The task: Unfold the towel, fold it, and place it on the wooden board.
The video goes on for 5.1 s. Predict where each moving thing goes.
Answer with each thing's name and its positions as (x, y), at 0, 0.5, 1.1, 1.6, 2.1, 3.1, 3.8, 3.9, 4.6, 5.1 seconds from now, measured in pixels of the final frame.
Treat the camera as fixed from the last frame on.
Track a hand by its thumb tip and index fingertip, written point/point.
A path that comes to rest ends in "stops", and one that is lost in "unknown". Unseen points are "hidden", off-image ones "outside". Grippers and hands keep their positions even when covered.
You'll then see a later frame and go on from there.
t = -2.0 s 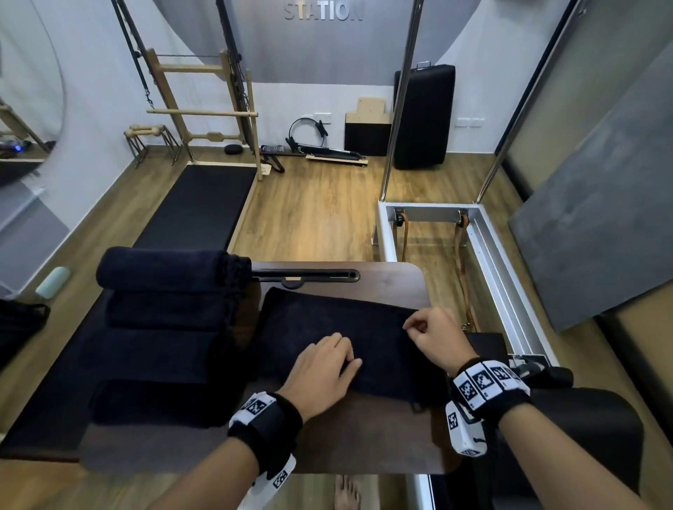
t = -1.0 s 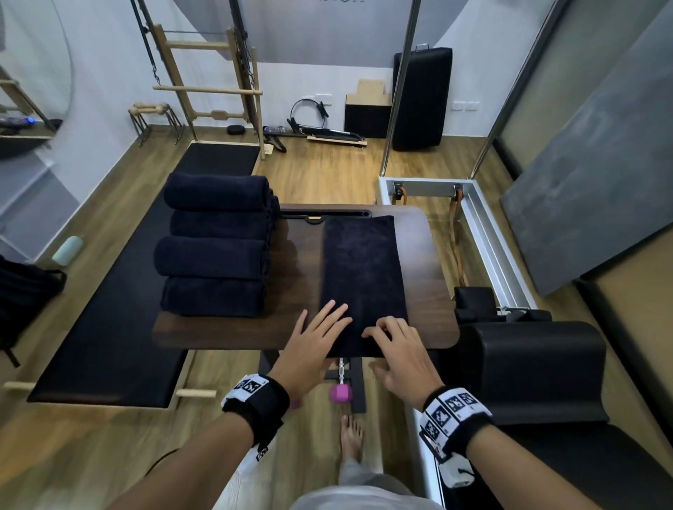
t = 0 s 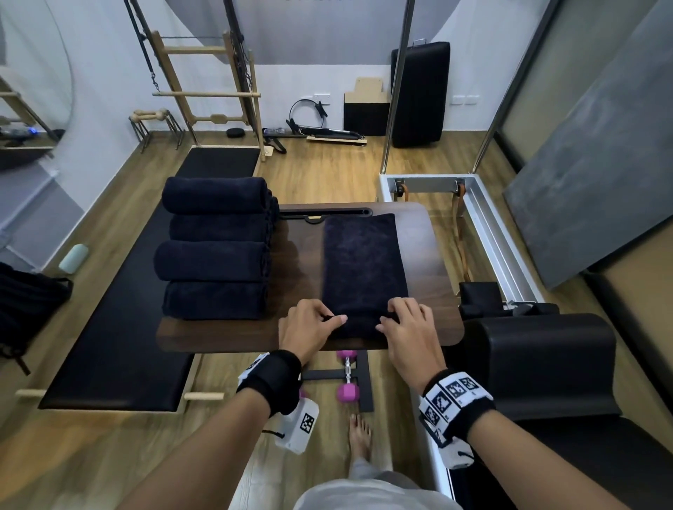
dark navy towel: (364, 280) (365, 273) (364, 271) (364, 267) (363, 259) (365, 242) (364, 226) (365, 222) (375, 212) (328, 151)
left hand: (346, 313)/(330, 321) (358, 317)/(344, 310) (347, 296)/(345, 309) (355, 300)/(347, 290) (348, 273)/(343, 286) (343, 237)/(343, 237) (346, 210)/(334, 219) (344, 202)/(331, 220) (348, 192)/(333, 211) (297, 124)/(286, 125)
right hand: (377, 332)/(385, 329) (389, 319)/(384, 319) (383, 326)/(382, 310) (388, 297)/(376, 288) (378, 298)/(372, 280) (376, 257)/(371, 250) (376, 228)/(379, 219) (378, 216)/(387, 212) (401, 201)/(401, 218) (373, 156)/(364, 162)

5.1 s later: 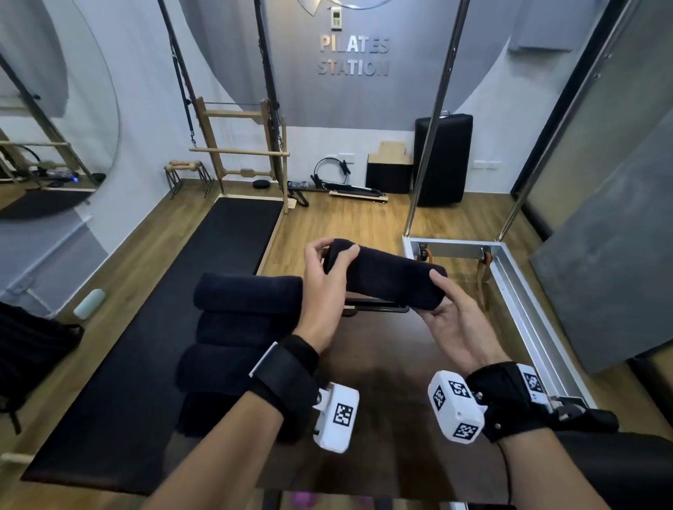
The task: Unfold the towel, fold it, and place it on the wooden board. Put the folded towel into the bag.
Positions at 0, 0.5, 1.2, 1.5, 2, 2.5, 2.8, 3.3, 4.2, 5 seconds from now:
dark navy towel: (385, 276) (239, 316) (241, 332) (244, 338) (239, 335) stops
left hand: (352, 246)/(337, 240) (182, 300)/(181, 282) (180, 313)/(195, 327) (175, 321)/(171, 318) (396, 444)/(382, 465) outside outside outside outside outside
right hand: (431, 278)/(417, 276) (269, 321)/(284, 297) (277, 322)/(290, 319) (296, 326)/(314, 316) (444, 460)/(449, 442) outside unknown

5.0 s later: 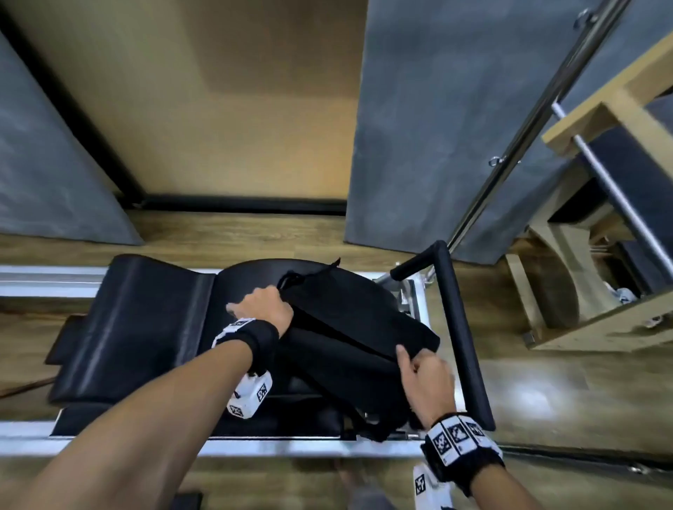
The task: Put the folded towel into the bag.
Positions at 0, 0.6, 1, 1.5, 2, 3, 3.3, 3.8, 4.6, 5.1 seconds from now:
black duffel bag: (352, 345) (208, 392) (131, 440) (3, 471) outside hidden hidden outside outside outside
left hand: (278, 308)/(275, 307) (33, 390)/(22, 350) outside outside unknown
right hand: (398, 352)/(413, 378) (323, 330)/(295, 327) (245, 310)/(204, 288) (77, 306)/(7, 247) unknown

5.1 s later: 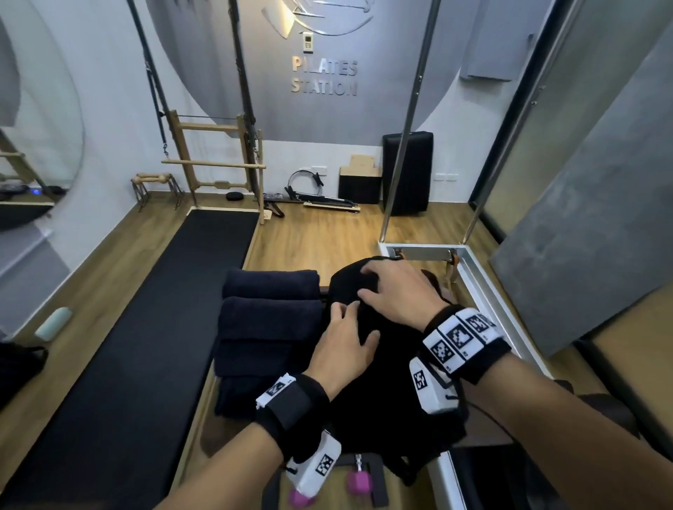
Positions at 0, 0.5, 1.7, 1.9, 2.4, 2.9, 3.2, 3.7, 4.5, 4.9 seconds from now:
dark navy towel: (269, 319) (261, 318) (412, 322) hidden hidden hidden hidden hidden hidden hidden
dark navy towel: (270, 284) (270, 284) (270, 284) (270, 284) (270, 284) (270, 284) (270, 284) (270, 284) (264, 280) (303, 246)
black duffel bag: (384, 366) (384, 366) (390, 367) (391, 361) (392, 357) (394, 357) (388, 359) (387, 360) (382, 363) (382, 363)
left hand: (369, 328)/(359, 309) (270, 336)/(277, 342) (373, 333)/(369, 328) (363, 333)/(365, 322) (358, 327)/(366, 312) (350, 328)/(362, 304) (348, 330)/(357, 305) (375, 321)/(368, 287) (274, 282)/(282, 287) (302, 229)/(322, 236)
right hand: (353, 290)/(355, 273) (288, 337)/(291, 312) (399, 305)/(397, 291) (381, 304)/(387, 300) (381, 309)/(383, 299) (370, 315)/(370, 308) (372, 312)/(371, 305) (387, 277)/(392, 281) (285, 294)/(287, 276) (301, 230)/(319, 233)

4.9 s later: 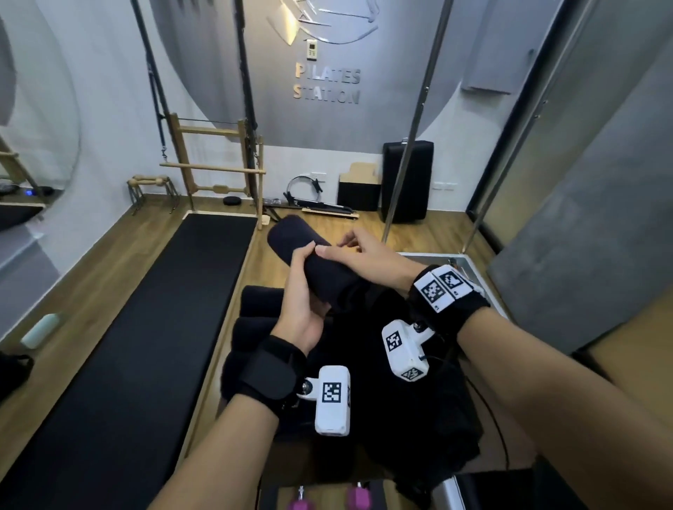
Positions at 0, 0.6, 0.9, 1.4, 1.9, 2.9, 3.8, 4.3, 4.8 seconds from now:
dark navy towel: (318, 263) (442, 321) hidden hidden hidden hidden hidden hidden hidden
dark navy towel: (238, 373) (238, 373) (238, 373) (238, 373) (238, 373) (238, 373) (255, 355) (358, 288) (445, 332)
black duffel bag: (405, 389) (409, 383) (410, 382) (410, 377) (416, 381) (401, 388) (401, 388) (401, 388) (413, 383)
left hand: (318, 245)/(336, 252) (402, 335)/(390, 308) (385, 350)/(383, 312) (383, 354)/(392, 313) (379, 354)/(384, 310) (369, 324)/(363, 321) (271, 346)/(281, 354) (368, 262)/(366, 261) (420, 349)/(409, 352)
right hand: (317, 247)/(334, 249) (429, 309)/(415, 298) (405, 311)/(401, 300) (401, 324)/(401, 295) (410, 335)/(407, 293) (386, 271)/(383, 283) (268, 390)/(293, 369) (370, 292)/(363, 267) (443, 320)/(448, 326)

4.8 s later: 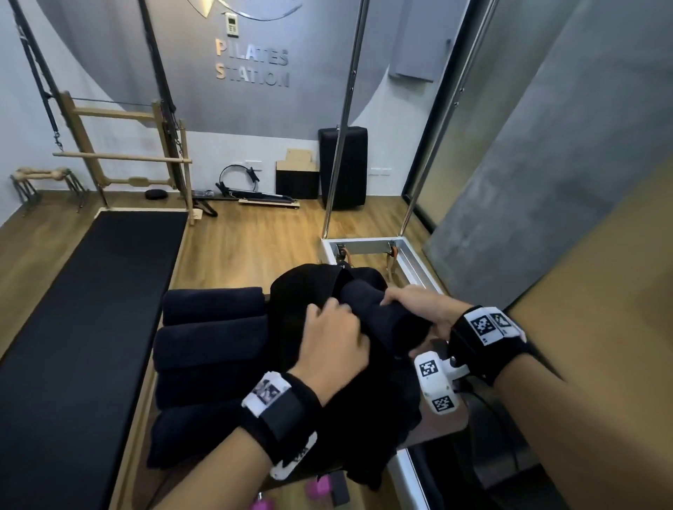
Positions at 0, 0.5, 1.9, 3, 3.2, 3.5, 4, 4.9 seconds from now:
dark navy towel: (384, 315) (365, 306) (362, 298) (365, 300) (365, 301) (369, 304) hidden hidden
black duffel bag: (352, 373) (341, 360) (351, 367) (351, 361) (352, 362) (356, 365) (353, 367) (359, 365)
left hand: (361, 336)/(350, 340) (392, 393)/(392, 389) (330, 315)/(341, 298) (329, 322)/(332, 279) (334, 347)/(339, 288) (340, 358)/(346, 294) (373, 370)/(368, 340) (399, 361)/(355, 349)
right hand: (381, 304)/(386, 310) (358, 299)/(371, 297) (364, 318)/(372, 303) (371, 298)/(400, 286) (376, 303)/(387, 299) (379, 311)/(391, 314) (375, 293)/(389, 308) (364, 285)/(368, 289)

